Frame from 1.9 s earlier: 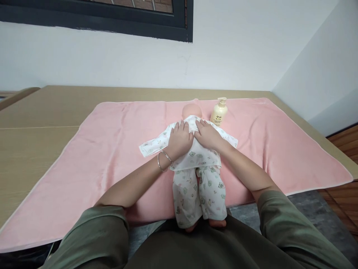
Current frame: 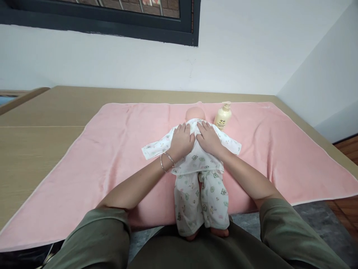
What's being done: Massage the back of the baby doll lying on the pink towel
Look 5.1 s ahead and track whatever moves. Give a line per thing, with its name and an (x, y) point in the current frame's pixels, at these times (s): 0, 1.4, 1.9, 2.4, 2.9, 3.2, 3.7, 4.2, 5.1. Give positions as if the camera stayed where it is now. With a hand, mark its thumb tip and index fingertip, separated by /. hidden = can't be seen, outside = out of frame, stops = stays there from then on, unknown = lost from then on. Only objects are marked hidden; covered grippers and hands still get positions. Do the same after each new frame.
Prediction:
left hand: (192, 134)/(190, 125) (193, 135)/(193, 129) (195, 138)/(195, 129) (195, 137)/(195, 128) (193, 134)/(193, 126) (192, 133)/(192, 124) (191, 132)/(192, 125) (194, 129)/(195, 120) (209, 98)/(219, 98)
right hand: (198, 134)/(197, 124) (200, 134)/(198, 125) (200, 134)/(199, 125) (200, 132)/(198, 125) (197, 132)/(198, 123) (200, 128)/(199, 113) (198, 132)/(196, 122) (198, 128)/(195, 119) (221, 106)/(218, 107)

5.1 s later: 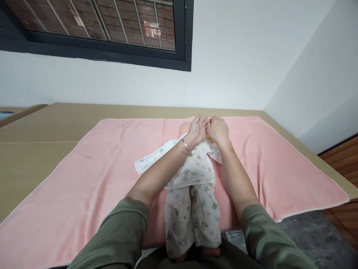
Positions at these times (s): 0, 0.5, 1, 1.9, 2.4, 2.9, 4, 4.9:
left hand: (200, 114)/(210, 115) (187, 127)/(198, 125) (188, 139)/(196, 134) unknown
right hand: (211, 122)/(210, 122) (192, 134)/(192, 123) (182, 137)/(183, 122) unknown

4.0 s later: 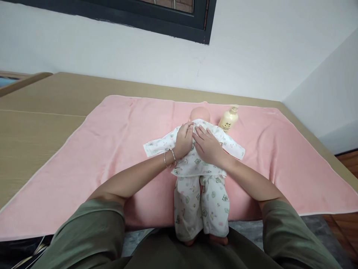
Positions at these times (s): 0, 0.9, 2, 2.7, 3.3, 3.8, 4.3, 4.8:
left hand: (191, 126)/(195, 125) (194, 131)/(196, 125) (199, 136)/(197, 128) (198, 135)/(197, 127) (198, 136)/(197, 129) (197, 133)/(196, 129) stops
right hand: (195, 141)/(192, 130) (202, 133)/(209, 124) (204, 132)/(206, 123) (203, 133)/(204, 123) (203, 135)/(204, 126) (203, 135)/(203, 128) (203, 136)/(203, 130) (202, 133)/(204, 123)

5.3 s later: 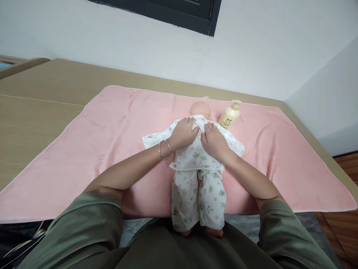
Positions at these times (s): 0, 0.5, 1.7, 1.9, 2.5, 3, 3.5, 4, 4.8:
right hand: (201, 132)/(204, 124) (203, 130)/(206, 125) (202, 128)/(206, 120) (202, 129)/(205, 120) (201, 130)/(206, 123) (201, 135)/(206, 130) (201, 130)/(206, 124) (202, 127)/(205, 124) (205, 127)/(202, 116)

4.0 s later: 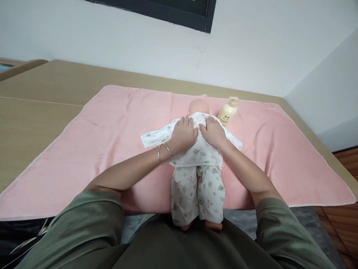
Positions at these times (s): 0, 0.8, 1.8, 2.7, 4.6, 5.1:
left hand: (196, 128)/(192, 120) (197, 129)/(193, 120) (199, 122)/(196, 122) (218, 88)/(226, 93) unknown
right hand: (201, 124)/(204, 122) (203, 124)/(200, 114) (214, 115)/(214, 105) (232, 102)/(225, 101) unknown

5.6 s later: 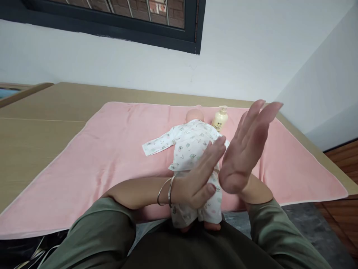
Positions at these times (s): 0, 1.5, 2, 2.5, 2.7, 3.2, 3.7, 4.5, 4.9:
left hand: (214, 188)/(223, 143) (186, 127)/(190, 125) (187, 128)/(192, 127) (190, 131)/(192, 125) (190, 131)/(193, 125) (191, 133)/(194, 127) (193, 133)/(196, 127) (193, 138)/(194, 128) (191, 132)/(192, 126)
right hand: (239, 179)/(260, 114) (189, 138)/(187, 128) (190, 139)/(186, 129) (196, 133)/(196, 125) (195, 135)/(193, 127) (195, 137)/(192, 126) (196, 135)/(192, 124) (196, 137)/(193, 126) (197, 133)/(196, 125)

